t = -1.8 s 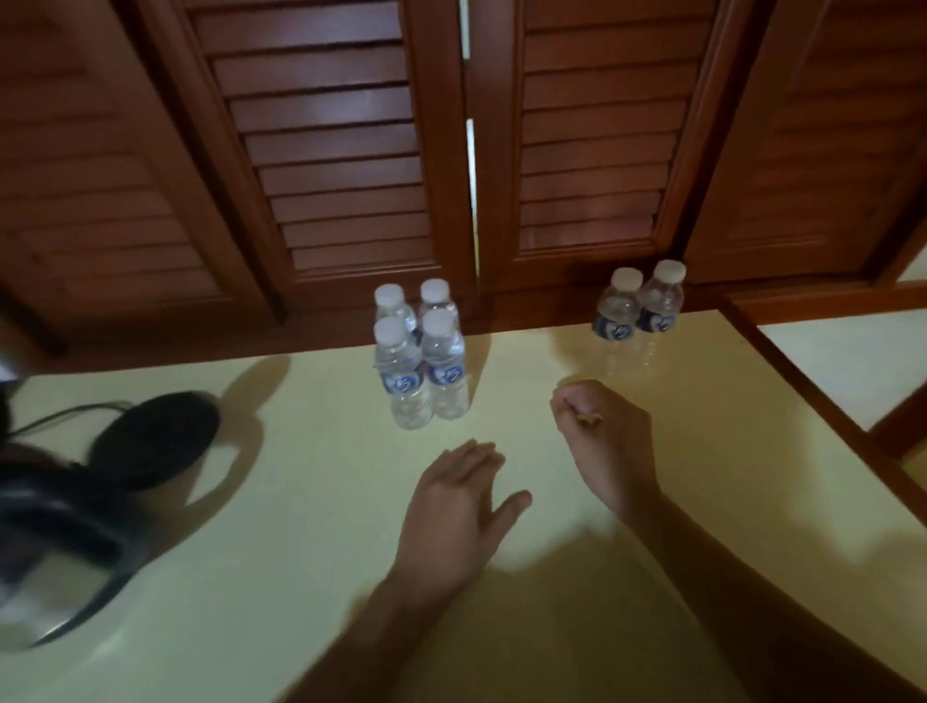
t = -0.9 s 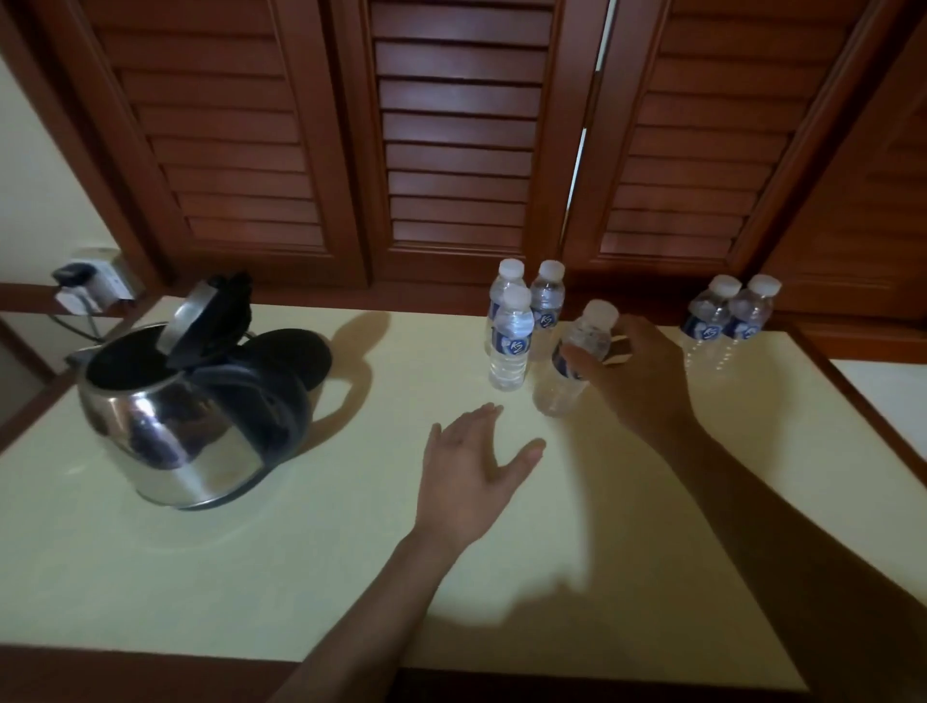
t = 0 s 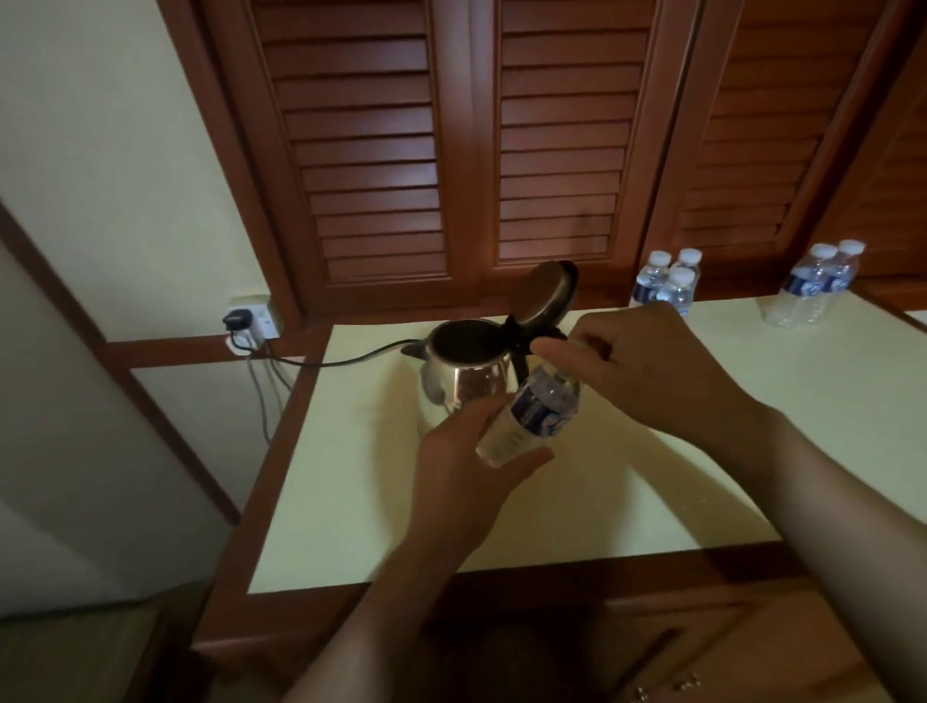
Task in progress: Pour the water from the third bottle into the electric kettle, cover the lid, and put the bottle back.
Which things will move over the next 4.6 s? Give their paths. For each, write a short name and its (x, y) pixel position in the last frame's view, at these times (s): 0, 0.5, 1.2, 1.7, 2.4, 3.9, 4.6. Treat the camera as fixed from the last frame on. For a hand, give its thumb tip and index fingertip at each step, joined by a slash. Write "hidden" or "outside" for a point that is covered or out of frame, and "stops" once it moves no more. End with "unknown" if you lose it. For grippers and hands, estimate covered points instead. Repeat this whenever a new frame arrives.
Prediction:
small clear water bottle with blue label: (533, 413) (470, 438) (447, 436) (412, 419) (391, 327) (394, 319) (396, 316)
white bottle cap: (566, 359) (490, 374) (484, 371) (542, 472) hidden hidden hidden
left hand: (550, 458)/(521, 400) (474, 480)/(459, 429) (452, 479)/(434, 432) (423, 460)/(396, 416) (384, 363)/(366, 310) (367, 340)/(369, 287) (360, 336)/(369, 283)
right hand: (541, 338)/(587, 374) (474, 375)/(455, 361) (474, 380)/(466, 360) (542, 485)/(539, 469) (546, 483)/(539, 466) stops

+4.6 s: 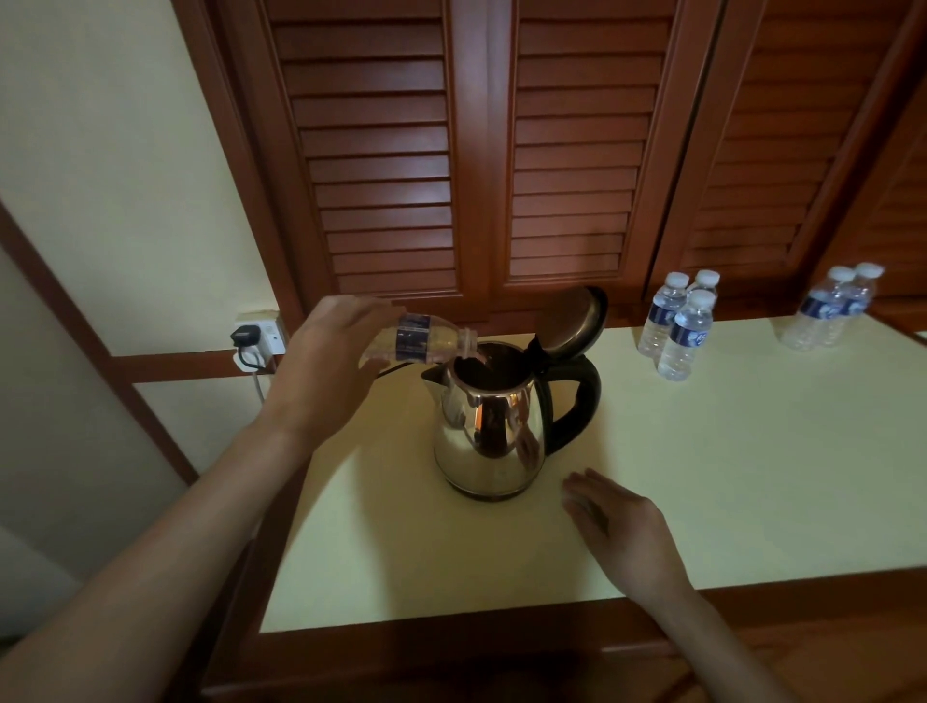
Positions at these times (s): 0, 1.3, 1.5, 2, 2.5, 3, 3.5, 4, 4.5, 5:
small clear water bottle with blue label: (417, 339) (443, 226) (452, 243) (448, 342) (415, 459) (421, 481) (433, 485) (431, 491) (448, 497) (628, 467)
white bottle cap: hidden hidden hidden hidden (497, 486) (405, 432) (414, 439) (492, 430) (571, 420) (650, 411)
left hand: (382, 360)/(392, 307) (393, 200)/(439, 171) (400, 223)/(447, 190) (424, 378)/(414, 325) (440, 496)/(400, 453) (441, 514)/(413, 466) (447, 512)/(423, 468) (449, 518)/(421, 473) (465, 527)/(437, 475) (659, 511)/(628, 458)
right hand: (573, 511)/(567, 493) (572, 509)/(567, 492) (573, 508)/(567, 494) (573, 504)/(569, 495) (505, 503)/(507, 490) (407, 434)/(403, 414) (419, 445)/(397, 435) (377, 444)/(415, 418) (437, 441)/(437, 439) (632, 498)/(651, 462)

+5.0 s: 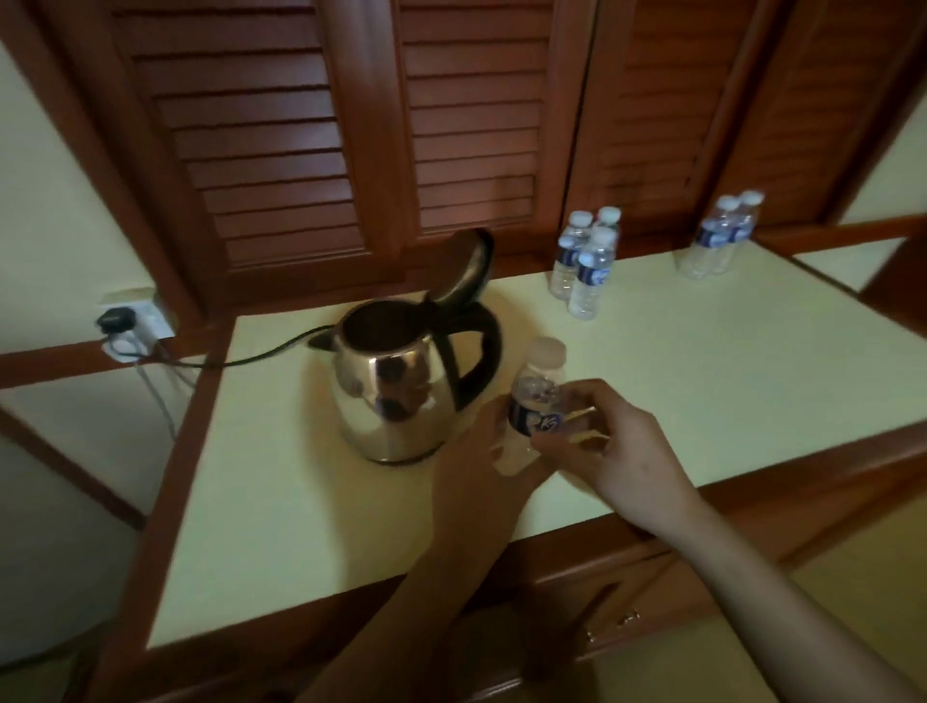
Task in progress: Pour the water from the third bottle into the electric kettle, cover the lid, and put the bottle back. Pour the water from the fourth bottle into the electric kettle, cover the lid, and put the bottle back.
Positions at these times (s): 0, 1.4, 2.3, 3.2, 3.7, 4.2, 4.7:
small clear water bottle with blue label: (532, 410) (757, 256) stops
white bottle cap: (546, 352) (778, 217) (784, 212) (784, 212) (784, 212) (784, 212) hidden
small clear water bottle with blue label: (591, 274) (591, 274) (591, 274) (605, 280) (609, 288) (531, 390) (444, 403)
white bottle cap: (603, 235) (603, 235) (603, 235) (614, 240) (627, 229) (562, 272) (465, 336)
left hand: (563, 449)/(532, 402) (759, 280)/(745, 271) (672, 325)/(652, 330) (630, 334)/(572, 318) (635, 323)/(594, 293) (555, 426)/(516, 368) (473, 443)/(439, 392)
right hand: (536, 440)/(554, 402) (771, 273)/(778, 253) (739, 289)/(743, 276) (602, 288)/(614, 274) (613, 297)/(618, 274) (545, 296)/(571, 323) (455, 344)/(425, 304)

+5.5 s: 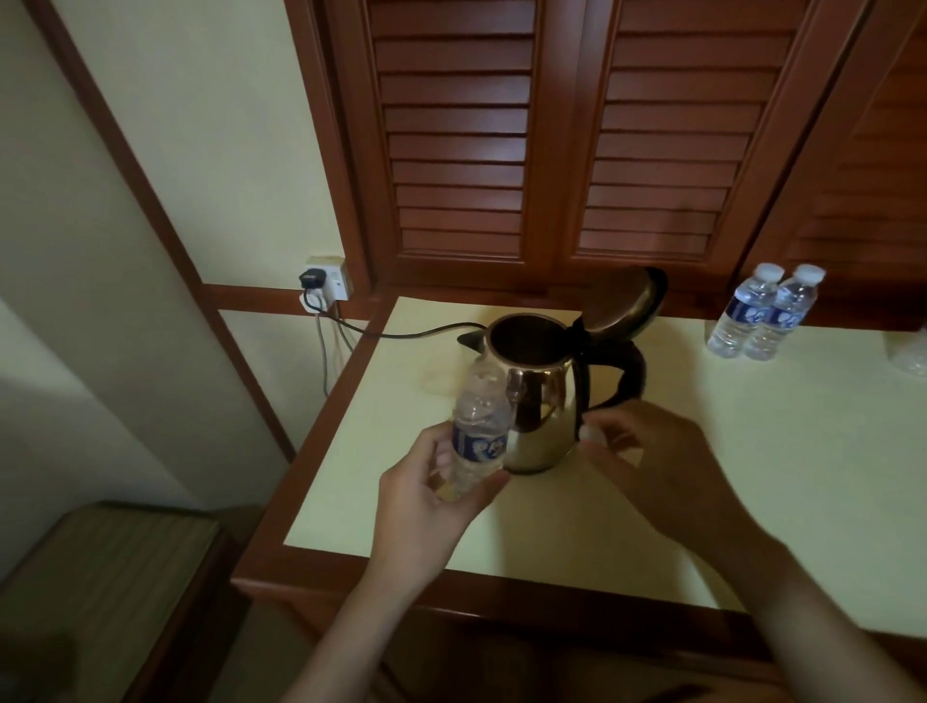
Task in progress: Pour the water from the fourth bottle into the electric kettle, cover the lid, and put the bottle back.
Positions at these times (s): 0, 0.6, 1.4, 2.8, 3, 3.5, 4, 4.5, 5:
small clear water bottle with blue label: (481, 432) (428, 402) (446, 315) (443, 293) (447, 289) (466, 275) (505, 234) (487, 285) (441, 379)
white bottle cap: (591, 435) (588, 456) (585, 478) stops
left hand: (503, 484)/(473, 438) (456, 445)/(424, 396) (424, 349)/(424, 291) (405, 311)/(421, 257) (408, 302)/(425, 254) (426, 284)/(449, 238) (484, 197)/(501, 180) (443, 279)/(469, 242) (466, 423)/(433, 362)
right hand: (584, 439)/(581, 430) (569, 492)/(575, 464) (570, 492)/(576, 466) (571, 496)/(577, 469) (572, 491)/(575, 467) (573, 492)/(577, 469) (572, 494)/(578, 472) (573, 491)/(579, 467) (571, 488)/(583, 466)

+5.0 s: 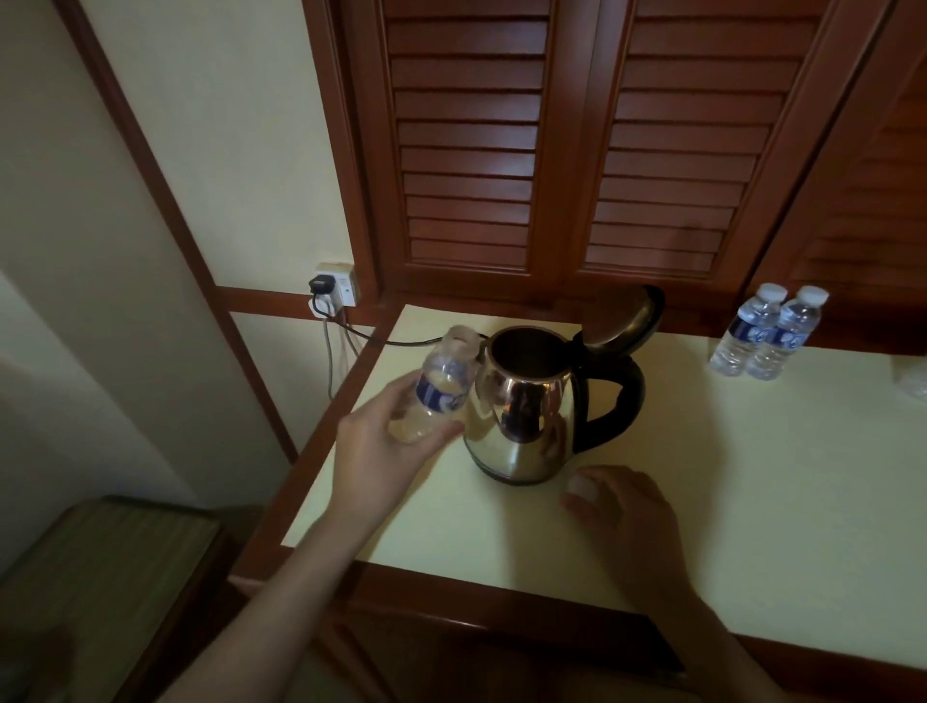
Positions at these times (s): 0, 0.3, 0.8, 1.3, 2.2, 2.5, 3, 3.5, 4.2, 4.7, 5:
small clear water bottle with blue label: (440, 388) (435, 438) (444, 448) (447, 455) (450, 461) (453, 460) (479, 476) (771, 475) outside outside outside
white bottle cap: (582, 488) (572, 493) (457, 399) (435, 410) (427, 415) (425, 417) (482, 433) (809, 414) outside outside outside
left hand: (464, 432)/(434, 372) (460, 476)/(440, 429) (460, 486)/(445, 459) (457, 485)/(445, 477) (462, 492)/(448, 469) (462, 490)/(448, 472) (495, 525)/(478, 476) (770, 532)/(768, 480) outside outside outside
right hand: (567, 501)/(579, 480) (562, 505)/(570, 485) (466, 420)/(458, 380) (451, 421)/(417, 404) (402, 414)/(464, 414) (411, 421)/(457, 416) (477, 483)/(493, 454) (800, 498)/(805, 469) outside outside outside

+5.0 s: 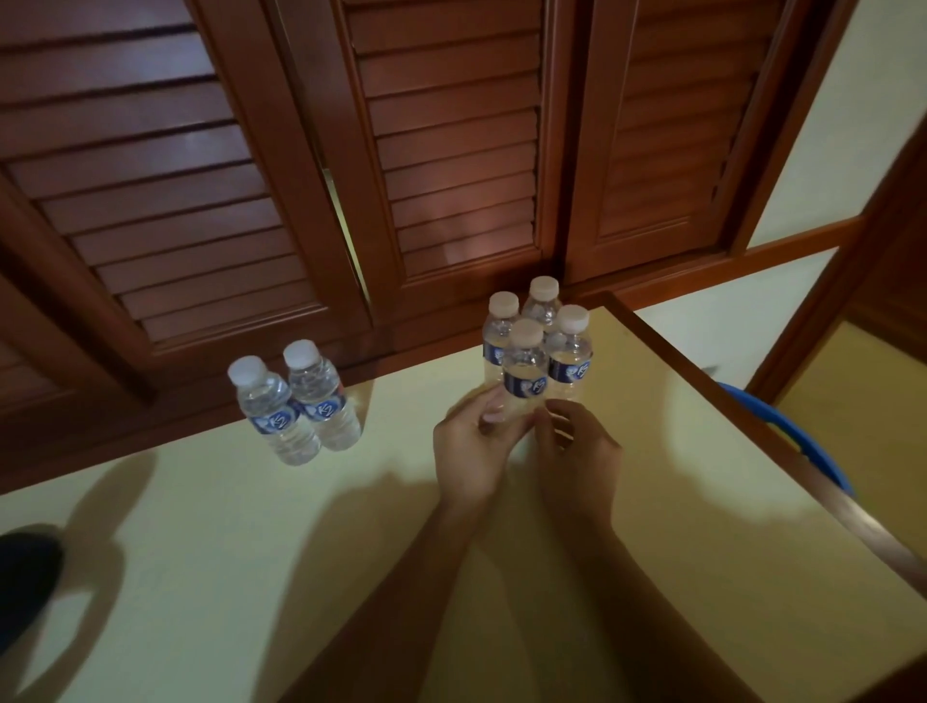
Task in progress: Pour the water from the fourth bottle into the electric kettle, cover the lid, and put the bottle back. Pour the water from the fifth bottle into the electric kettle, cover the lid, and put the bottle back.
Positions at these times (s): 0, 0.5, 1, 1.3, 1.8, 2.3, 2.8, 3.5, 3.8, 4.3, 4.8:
small clear water bottle with blue label: (323, 400) (323, 400) (326, 399) (325, 406) (278, 564) outside outside outside outside outside outside
white bottle cap: (301, 354) (301, 354) (304, 353) (303, 360) (251, 513) outside hidden hidden outside outside hidden
left hand: (535, 415)/(507, 382) (448, 529)/(419, 466) (342, 566)/(302, 507) (338, 567)/(294, 514) (298, 654)/(240, 574) outside outside outside outside outside outside
right hand: (545, 412)/(547, 402) (495, 456)/(492, 453) (314, 412)/(333, 364) (298, 422)/(322, 390) (251, 585)/(273, 543) outside unknown

